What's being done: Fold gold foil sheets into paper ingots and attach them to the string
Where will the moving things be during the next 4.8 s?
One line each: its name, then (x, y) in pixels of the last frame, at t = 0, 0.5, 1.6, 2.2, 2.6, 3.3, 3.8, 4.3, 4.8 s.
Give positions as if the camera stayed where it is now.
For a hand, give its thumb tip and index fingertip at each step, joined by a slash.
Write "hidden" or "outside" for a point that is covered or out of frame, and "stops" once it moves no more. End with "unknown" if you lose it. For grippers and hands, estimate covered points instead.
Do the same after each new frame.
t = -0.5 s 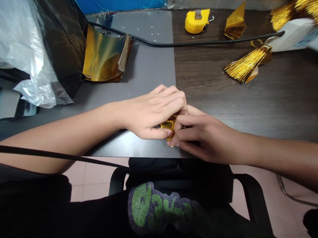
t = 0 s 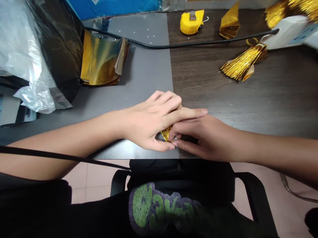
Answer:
folded gold foil ingot: (166, 133) (169, 132) (174, 124) (175, 126) (175, 124) (183, 147) (184, 147) (184, 146) (184, 145)
left hand: (174, 143)/(204, 114) (176, 149)/(204, 101) (167, 144)/(202, 82) (167, 143)/(182, 116) (166, 151)/(166, 140) (162, 162)/(167, 159) (163, 157)/(165, 157) (163, 156)/(164, 155) (164, 155)/(165, 154)
right hand: (175, 139)/(175, 145) (180, 139)/(177, 144) (194, 118)/(190, 120) (191, 117)/(184, 120) (201, 133)/(186, 127) (205, 162)/(201, 160) (203, 159)/(204, 160) (203, 154)/(204, 154) (205, 151)/(205, 153)

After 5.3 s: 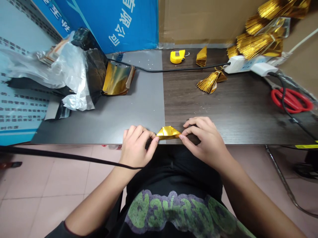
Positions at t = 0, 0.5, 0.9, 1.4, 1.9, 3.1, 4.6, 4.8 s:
folded gold foil ingot: (168, 133) (168, 133) (168, 133) (168, 133) (168, 133) (166, 132) (168, 141) (169, 140)
left hand: (156, 137)/(153, 140) (156, 137)/(153, 139) (156, 136)/(151, 141) (156, 135)/(150, 141) (156, 136)/(150, 141) (157, 136)/(152, 141) (160, 139)/(160, 141) (161, 137)/(161, 140)
right hand: (182, 135)/(183, 137) (182, 134)/(183, 137) (180, 134)/(184, 137) (180, 132)/(183, 137) (180, 132)/(184, 136) (175, 142)/(172, 130) (176, 139)/(176, 141) (176, 136)/(176, 140)

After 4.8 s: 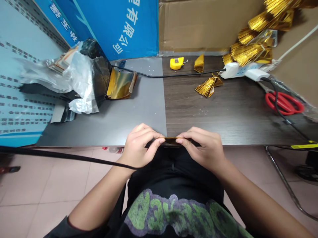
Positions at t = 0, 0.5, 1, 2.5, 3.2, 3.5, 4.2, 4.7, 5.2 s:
folded gold foil ingot: (170, 140) (176, 132) (189, 81) (170, 79) (175, 79) (179, 77) (181, 73) (181, 78) (182, 75)
banded bundle of gold ingots: (209, 86) (209, 86) (209, 86) (183, 89) (184, 93) (182, 92) (184, 89) (178, 91) (177, 91)
left hand: (163, 138)/(163, 141) (164, 126)/(163, 131) (195, 85)/(182, 90) (167, 80)/(167, 80) (170, 90)/(179, 88) (171, 89)/(179, 88) (178, 94)/(173, 77) (176, 88)/(178, 80) (177, 91)/(181, 90)
right hand: (178, 137)/(177, 140) (186, 129)/(184, 135) (196, 89)/(190, 96) (181, 86)/(180, 90) (182, 85)/(174, 92) (181, 82)/(179, 89) (182, 79)/(182, 90) (176, 88)/(179, 95) (182, 85)/(181, 93)

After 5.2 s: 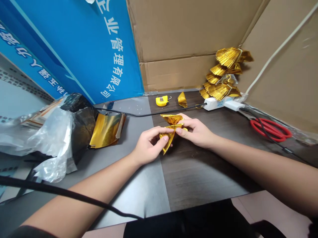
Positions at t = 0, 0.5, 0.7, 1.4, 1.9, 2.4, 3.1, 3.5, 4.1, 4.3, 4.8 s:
folded gold foil ingot: (171, 120) (174, 116) (175, 115) (170, 122) (165, 124) (163, 127) (165, 129) hidden hidden hidden hidden
banded bundle of gold ingots: (169, 135) (169, 130) (171, 126) (168, 131) (169, 128) (169, 129) (171, 131) (172, 132) stops
left hand: (170, 137)/(174, 133) (174, 141)/(163, 126) (171, 133)/(161, 122) (169, 130)/(163, 133) (161, 127)/(158, 131) (160, 130)/(158, 132) (162, 131)/(161, 132) (164, 133)/(163, 132) (165, 134)/(165, 133) (167, 137)/(164, 137) (165, 136)/(163, 137)
right hand: (174, 132)/(174, 136) (173, 124)/(172, 129) (174, 123)/(173, 128) (172, 135)/(172, 137) (175, 132)/(174, 128) (175, 132)/(167, 125) (177, 134)/(167, 128) (179, 134)/(168, 130) (178, 136)/(169, 132) (175, 136)/(167, 132) (174, 137)/(166, 132)

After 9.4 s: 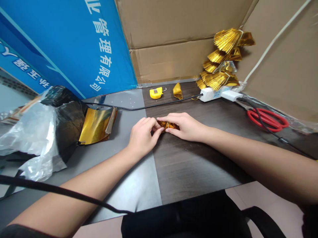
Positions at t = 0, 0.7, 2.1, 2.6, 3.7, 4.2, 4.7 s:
left hand: (161, 128)/(157, 131) (162, 132)/(158, 129) (165, 132)/(159, 114) (163, 130)/(159, 116) (164, 129)/(159, 128) stops
right hand: (166, 129)/(155, 121) (171, 129)/(157, 120) (169, 131)/(164, 125) (167, 130)/(165, 126) (168, 129)/(167, 128) (164, 130)/(166, 129) (168, 129)/(169, 128)

